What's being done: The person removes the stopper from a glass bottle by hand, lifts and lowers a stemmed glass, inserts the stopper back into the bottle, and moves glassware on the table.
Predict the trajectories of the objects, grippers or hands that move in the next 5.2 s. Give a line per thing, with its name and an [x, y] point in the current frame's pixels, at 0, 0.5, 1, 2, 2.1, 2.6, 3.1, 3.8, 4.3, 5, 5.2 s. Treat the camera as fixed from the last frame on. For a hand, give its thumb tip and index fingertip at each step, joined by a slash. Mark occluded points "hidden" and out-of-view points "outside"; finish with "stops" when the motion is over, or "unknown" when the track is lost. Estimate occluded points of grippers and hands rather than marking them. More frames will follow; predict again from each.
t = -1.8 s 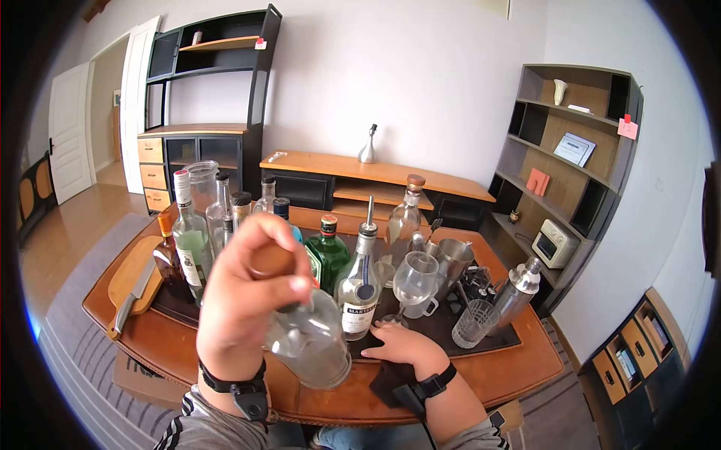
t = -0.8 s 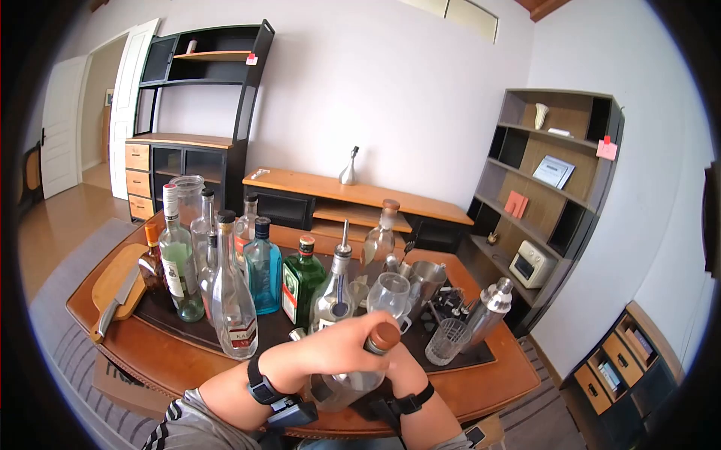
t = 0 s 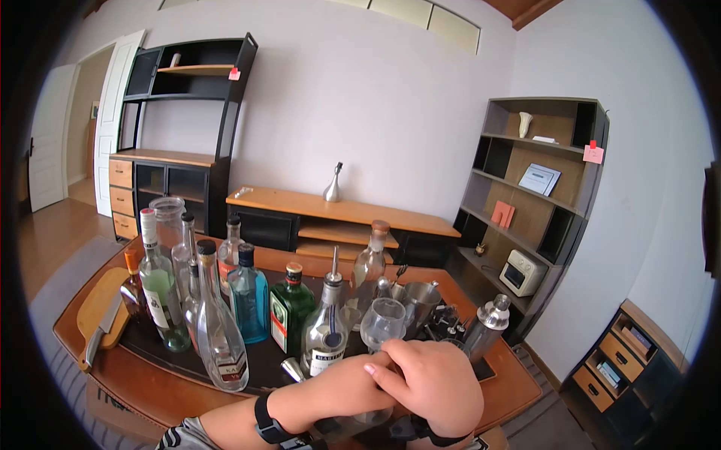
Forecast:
clear round glass bottle: [353, 418] [352, 418] [354, 424] [358, 437] [358, 432] [351, 417] [360, 413] [354, 429] [349, 426] [346, 418] [351, 414]
brown wooden bottle stopper: hidden hidden hidden [407, 410] [403, 408] [491, 386] [562, 353] hidden hidden [456, 383] [456, 383]
left hand: [399, 393]/[400, 369] [392, 396]/[401, 380] [399, 406]/[402, 388] [395, 426]/[413, 402] [390, 429]/[409, 406] [393, 392]/[396, 378] [388, 403]/[388, 388] [400, 414]/[403, 397] [394, 407]/[398, 387] [390, 402]/[388, 387] [385, 400]/[380, 385]
right hand: [371, 367]/[395, 363] [375, 375]/[382, 360] [392, 395]/[388, 369] [401, 422]/[406, 409] [400, 422]/[397, 407] [354, 351]/[377, 356] [576, 338]/[571, 342] [494, 395]/[501, 394] [473, 396]/[479, 389] [444, 334]/[444, 329] [410, 325]/[411, 326]

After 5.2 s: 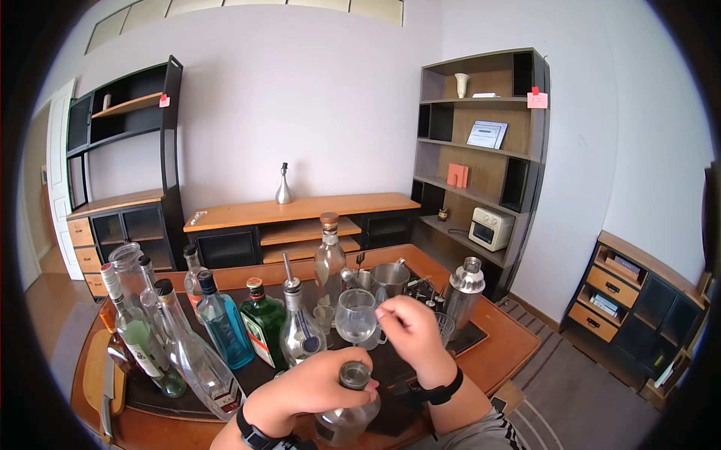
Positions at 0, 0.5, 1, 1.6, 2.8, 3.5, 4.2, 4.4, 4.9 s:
clear stemmed glass: [356, 319] [356, 319] [359, 318] [371, 312] [377, 327] [373, 318] [371, 315] stops
left hand: [374, 395]/[366, 381] [371, 390]/[367, 372] [371, 386]/[367, 370] [371, 385]/[365, 368] [366, 389]/[373, 369] [370, 390]/[372, 379] stops
right hand: [380, 313]/[381, 313] [381, 316]/[391, 308] [355, 333]/[373, 292] [355, 335]/[384, 288] [383, 364]/[382, 290] [390, 340]/[369, 297] unknown

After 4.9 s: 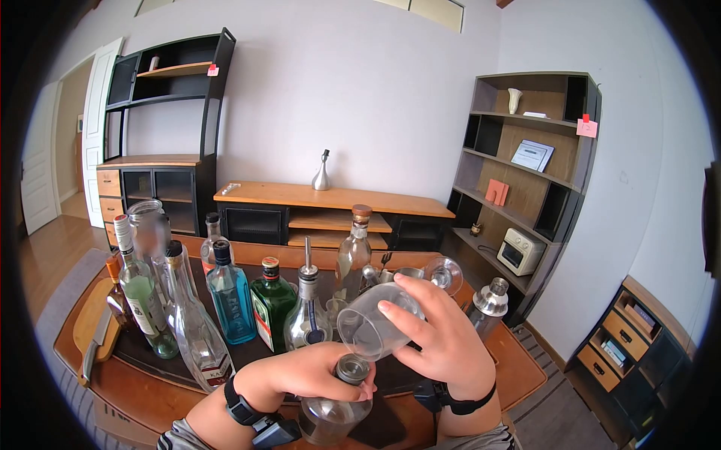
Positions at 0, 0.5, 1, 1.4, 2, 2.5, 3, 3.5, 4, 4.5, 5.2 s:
clear stemmed glass: [382, 319] [383, 320] [386, 321] [386, 320] [388, 318] [385, 321] [461, 317] [401, 325] [378, 327] [380, 326] [385, 322]
right hand: [400, 342]/[381, 303] [399, 340]/[379, 309] [399, 340]/[378, 320] [394, 340]/[374, 328] [392, 339]/[375, 341] [392, 336]/[371, 352] [436, 362]/[517, 278] [385, 344]/[427, 299] [364, 344]/[397, 306] [366, 344]/[399, 306] [457, 325]/[463, 319]

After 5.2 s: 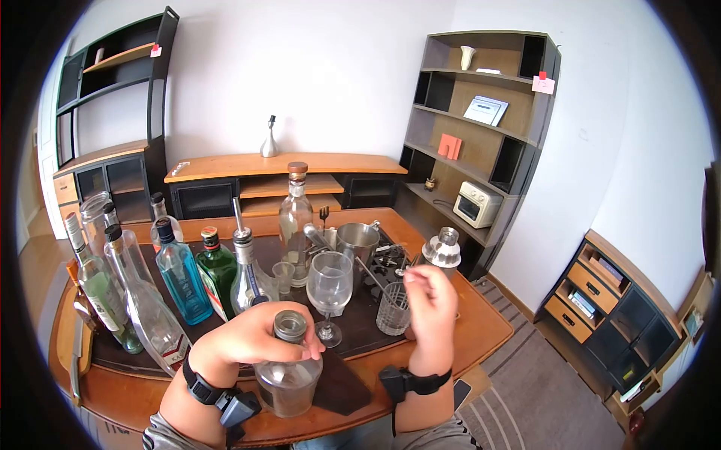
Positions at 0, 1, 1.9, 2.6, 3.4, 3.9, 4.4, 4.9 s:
clear round glass bottle: [287, 379] [291, 376] [281, 385] [284, 386] [285, 378] [284, 384] [277, 388] [274, 391]
brown wooden bottle stopper: [410, 334] hidden [441, 318] [295, 336] [283, 318] hidden hidden hidden
left hand: [304, 359]/[308, 342] [309, 355]/[310, 344] [316, 364]/[318, 349] [319, 363]/[323, 348] [313, 348]/[317, 340] [311, 357]/[320, 351] [252, 348]/[251, 327] [279, 320]/[300, 294]
right hand: [405, 279]/[410, 272] [405, 336]/[406, 333] [432, 316]/[436, 310] [288, 316]/[316, 324] [273, 300]/[269, 312] [273, 314]/[267, 325] [256, 332]/[245, 334] [248, 337]/[242, 327]

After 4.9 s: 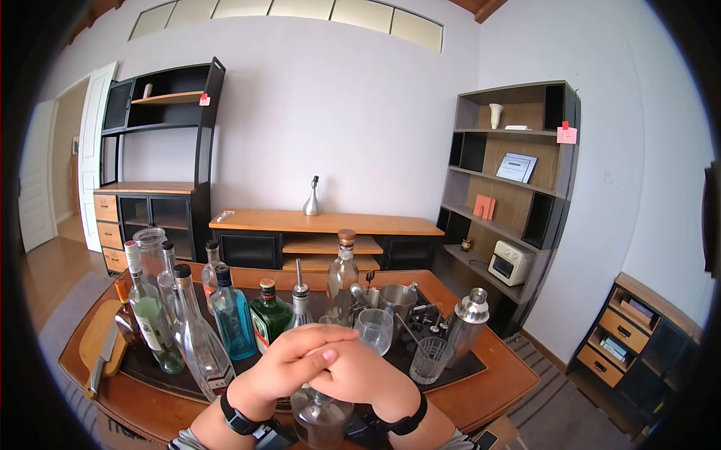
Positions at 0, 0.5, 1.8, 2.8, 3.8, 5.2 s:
clear round glass bottle: [321, 412] [322, 414] [323, 413] [225, 365] [245, 338] [251, 346]
brown wooden bottle stopper: hidden hidden [329, 364] [166, 309] [223, 288] [241, 289]
left hand: [336, 355]/[353, 337] [326, 354]/[349, 342] [348, 386]/[343, 334] [194, 310]/[176, 303] [234, 284]/[221, 282] [249, 291]/[238, 292]
right hand: [304, 369]/[299, 361] [307, 376]/[300, 369] [350, 392]/[343, 347] [363, 391]/[353, 356] [348, 389]/[340, 355] [348, 388]/[339, 355]

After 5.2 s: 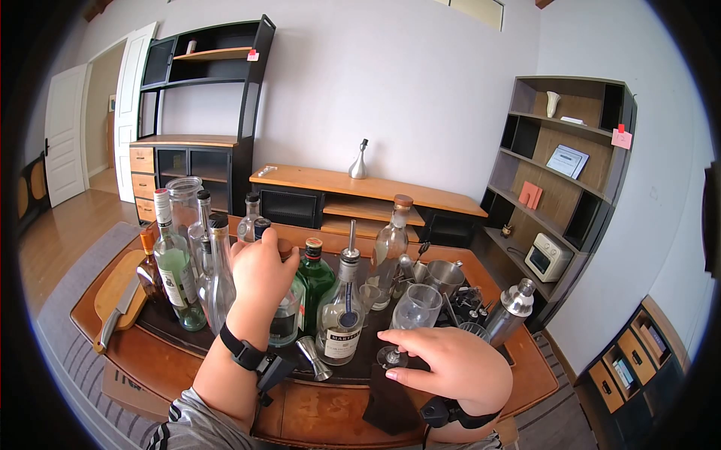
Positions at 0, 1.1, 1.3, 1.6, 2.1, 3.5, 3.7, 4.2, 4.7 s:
clear stemmed glass: [415, 314] [415, 314] [415, 314] [415, 314] [415, 314] [387, 298] [377, 293] [383, 296] [383, 296]
left hand: [291, 251]/[278, 251] [289, 248]/[282, 239] [245, 298]/[238, 301] [130, 283]/[147, 308] [146, 276]/[165, 301] [155, 369]/[176, 375] [157, 362]/[179, 371] [126, 350]/[148, 357] [132, 353]/[151, 356]
right hand: [391, 374]/[386, 334] [388, 368]/[385, 330] [400, 364]/[399, 326] [449, 351]/[453, 327] [436, 317]/[438, 321] [369, 311]/[409, 281] [371, 316]/[401, 287] [392, 332]/[397, 312] [334, 383]/[330, 376]

